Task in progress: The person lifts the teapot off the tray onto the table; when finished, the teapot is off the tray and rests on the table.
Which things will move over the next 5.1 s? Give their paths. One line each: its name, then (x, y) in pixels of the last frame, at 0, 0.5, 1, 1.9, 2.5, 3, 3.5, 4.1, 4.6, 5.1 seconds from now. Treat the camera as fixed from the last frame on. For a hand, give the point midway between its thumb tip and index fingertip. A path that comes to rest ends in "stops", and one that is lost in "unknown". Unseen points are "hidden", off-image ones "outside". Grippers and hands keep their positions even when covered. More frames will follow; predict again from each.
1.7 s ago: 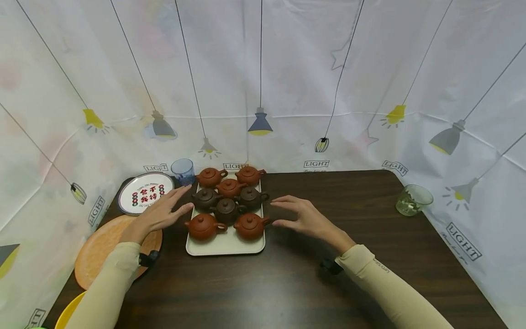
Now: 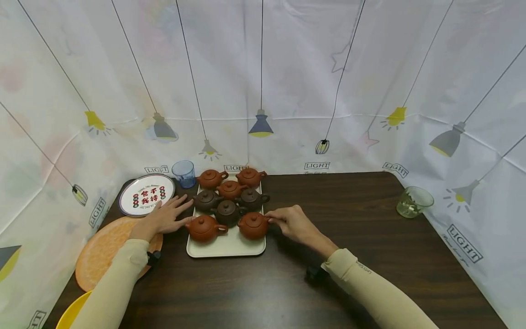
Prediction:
red-brown clay teapot: (253, 226) (277, 206) (287, 182) stops
right hand: (276, 216) (299, 198) (308, 177) (304, 175) (304, 167) (261, 173) (232, 215) (226, 225) (226, 226) (238, 223)

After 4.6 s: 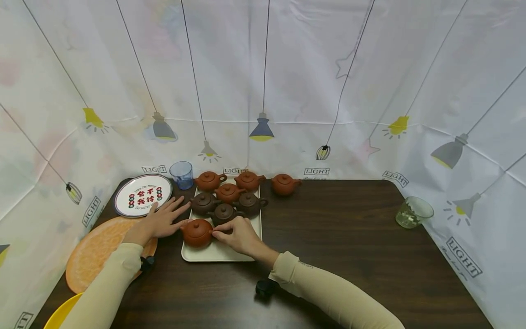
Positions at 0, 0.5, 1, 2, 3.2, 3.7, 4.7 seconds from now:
red-brown clay teapot: (197, 233) (208, 233) (267, 212) (326, 184) (318, 185) stops
right hand: (223, 230) (236, 228) (293, 208) (347, 181) (340, 177) (299, 180) (250, 209)

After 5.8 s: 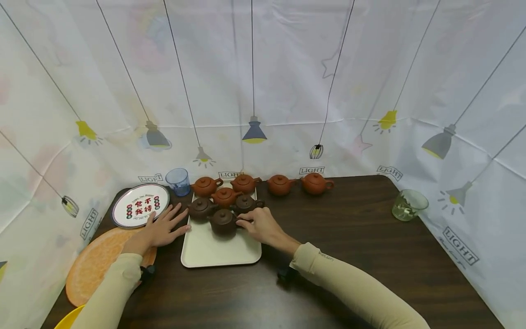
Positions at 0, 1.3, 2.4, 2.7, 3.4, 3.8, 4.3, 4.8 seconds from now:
dark brown clay teapot: (224, 222) (351, 181) (347, 185) stops
right hand: (247, 218) (371, 182) (366, 186) (367, 181) (309, 178) (274, 194) (266, 198) (266, 202)

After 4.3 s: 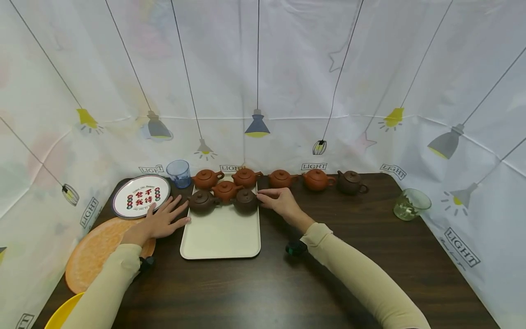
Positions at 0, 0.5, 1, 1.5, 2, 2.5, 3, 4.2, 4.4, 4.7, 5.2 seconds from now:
dark brown clay teapot: (246, 201) (245, 202) (255, 199) (272, 199) stops
right hand: (267, 194) (267, 197) (277, 194) (295, 194) (295, 195) (296, 191) (267, 186) (223, 200) (224, 201) (223, 202) (228, 198)

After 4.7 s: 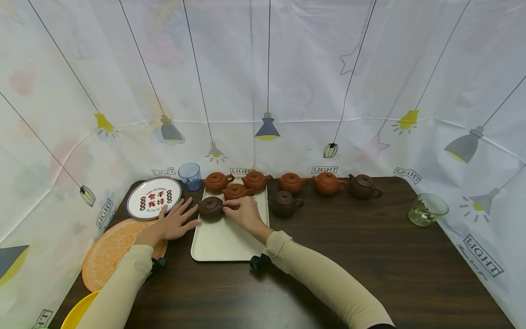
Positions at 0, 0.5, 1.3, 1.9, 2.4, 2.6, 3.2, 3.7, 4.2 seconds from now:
dark brown clay teapot: (211, 208) (213, 204) (303, 194) (317, 199) stops
right hand: (233, 205) (238, 200) (329, 191) (342, 195) (339, 200) (339, 200) (329, 186) (276, 180) (254, 189)

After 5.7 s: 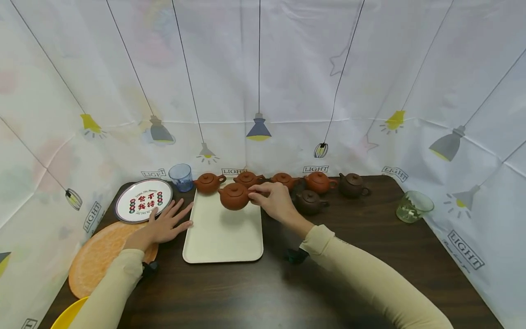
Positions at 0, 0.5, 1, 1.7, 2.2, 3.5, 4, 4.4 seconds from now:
red-brown clay teapot: (234, 196) (298, 198) (349, 193) (342, 202) stops
right hand: (258, 192) (321, 195) (369, 194) (362, 200) (361, 197) (268, 173) (266, 180) (266, 181)

